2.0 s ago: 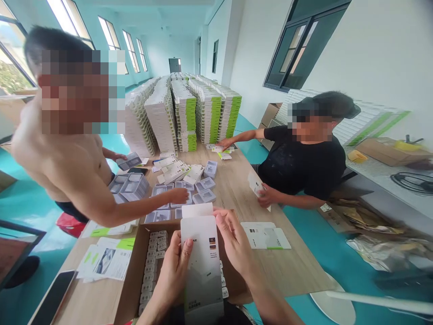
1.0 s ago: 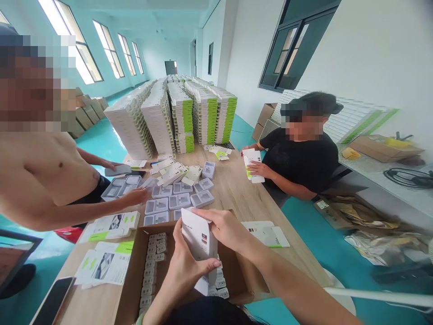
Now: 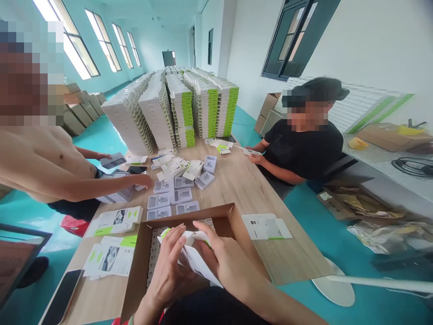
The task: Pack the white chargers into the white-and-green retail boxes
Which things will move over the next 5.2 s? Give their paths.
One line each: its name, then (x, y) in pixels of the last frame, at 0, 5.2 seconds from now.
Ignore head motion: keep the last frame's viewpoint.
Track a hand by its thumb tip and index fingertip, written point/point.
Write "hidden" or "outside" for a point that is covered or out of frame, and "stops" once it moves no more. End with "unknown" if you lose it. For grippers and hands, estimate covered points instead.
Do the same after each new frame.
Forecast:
white-and-green retail box: (193, 255) (119, 306)
cardboard carton of white chargers: (186, 253) (201, 267)
left hand: (191, 256)/(185, 237) (115, 286)/(142, 281)
right hand: (198, 241)/(192, 224) (252, 226)/(248, 214)

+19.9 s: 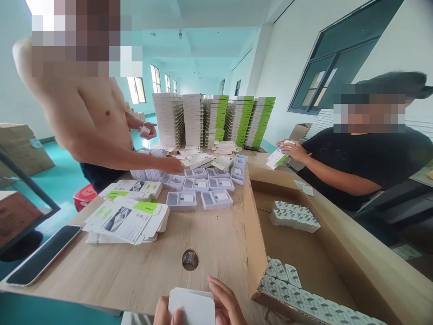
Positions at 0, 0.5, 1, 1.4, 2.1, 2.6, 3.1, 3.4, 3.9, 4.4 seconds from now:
white-and-green retail box: hidden hidden (194, 309) (202, 307) (192, 296) (190, 291) (193, 284) (192, 304) (180, 277) (190, 279)

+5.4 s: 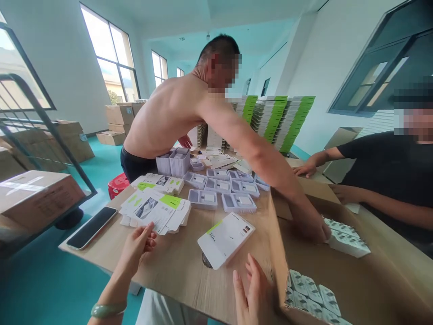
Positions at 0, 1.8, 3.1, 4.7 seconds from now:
white-and-green retail box: (226, 239) (221, 283) (246, 281) (246, 281)
white-and-green retail box: hidden outside (214, 269) outside
left hand: (159, 220)/(153, 231) (210, 309)/(206, 294) outside/(199, 251) unknown
right hand: (240, 271)/(249, 254) (245, 281)/(226, 265) (224, 310)/(205, 265) outside/(239, 304)

